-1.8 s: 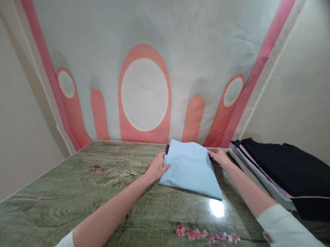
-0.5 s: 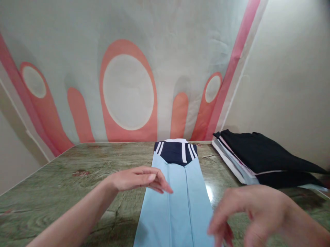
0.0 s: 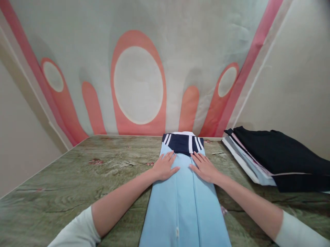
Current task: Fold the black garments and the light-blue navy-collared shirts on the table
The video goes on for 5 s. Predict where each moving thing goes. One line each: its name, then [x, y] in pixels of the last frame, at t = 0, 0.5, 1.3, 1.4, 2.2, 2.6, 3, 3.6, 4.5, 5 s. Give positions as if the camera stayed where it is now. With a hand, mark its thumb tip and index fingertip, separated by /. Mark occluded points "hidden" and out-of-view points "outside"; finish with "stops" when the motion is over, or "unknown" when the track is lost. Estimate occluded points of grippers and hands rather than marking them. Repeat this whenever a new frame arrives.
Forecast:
light-blue navy-collared shirt: [184, 192] [183, 190] [181, 185] [181, 185] [183, 184] [181, 184] [182, 181] [184, 180] [184, 181] [187, 183]
left hand: [180, 169]/[177, 156] [177, 161]/[174, 151] [179, 184]/[177, 169] [180, 182]/[177, 167] [173, 139]/[173, 141] [154, 145]/[152, 138] [169, 142]/[171, 135] [176, 142]/[177, 136] [173, 146]/[175, 137] [199, 162]/[201, 156]
right hand: [190, 168]/[191, 157] [187, 162]/[188, 153] [195, 234]/[183, 201] [196, 239]/[183, 203] [189, 153]/[189, 149] [186, 155]/[185, 152] [187, 152]/[185, 153] [188, 150]/[186, 151] [191, 151]/[192, 146] [204, 146]/[201, 141]

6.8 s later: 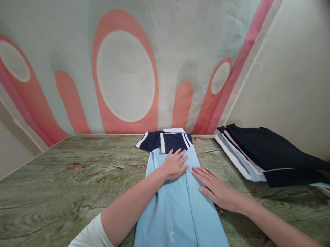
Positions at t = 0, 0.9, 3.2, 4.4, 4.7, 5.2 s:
light-blue navy-collared shirt: [178, 189] [171, 171] [173, 173] [175, 177] stops
left hand: [189, 166]/[188, 158] [153, 144]/[147, 138] [158, 150]/[157, 145] [167, 156]/[166, 149] [160, 153]/[161, 147] [162, 155]/[159, 149]
right hand: [200, 190]/[192, 174] [179, 206]/[169, 182] [168, 156]/[168, 144] [187, 138]/[187, 133] [186, 140]/[187, 135] [182, 141]/[182, 136]

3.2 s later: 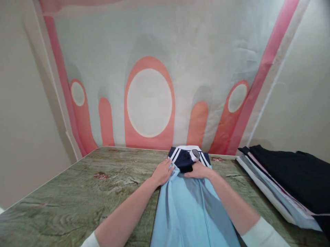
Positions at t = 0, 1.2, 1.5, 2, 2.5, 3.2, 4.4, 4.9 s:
light-blue navy-collared shirt: [190, 196] [191, 200] [192, 202] [192, 200] [191, 201] [193, 199] [185, 206] [185, 225]
left hand: [174, 167]/[173, 161] [183, 174]/[182, 166] [176, 170]/[176, 164] [178, 173]/[175, 165] [180, 174]/[175, 171] [171, 171]/[168, 162] [169, 165]/[169, 158] [169, 175]/[169, 165]
right hand: [185, 174]/[184, 161] [204, 157]/[204, 151] [204, 158]/[204, 153] [199, 160]/[198, 154] [182, 171]/[181, 164] [181, 183]/[175, 175] [191, 165]/[189, 160] [174, 190]/[170, 184]

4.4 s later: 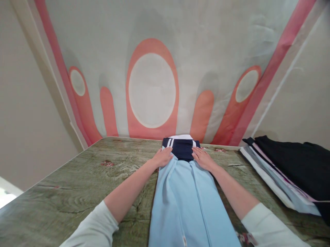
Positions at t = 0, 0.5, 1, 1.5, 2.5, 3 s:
light-blue navy-collared shirt: [187, 191] [187, 206] [189, 182] [188, 194] [189, 208] [191, 210]
left hand: [172, 153]/[172, 148] [172, 163]/[171, 154] [174, 159]/[173, 151] [172, 169]/[174, 161] [172, 174]/[174, 164] [167, 201]/[173, 188]
right hand: [193, 154]/[192, 149] [177, 176]/[174, 171] [179, 199]/[172, 190] [178, 227]/[174, 218] outside [202, 190]/[196, 186]

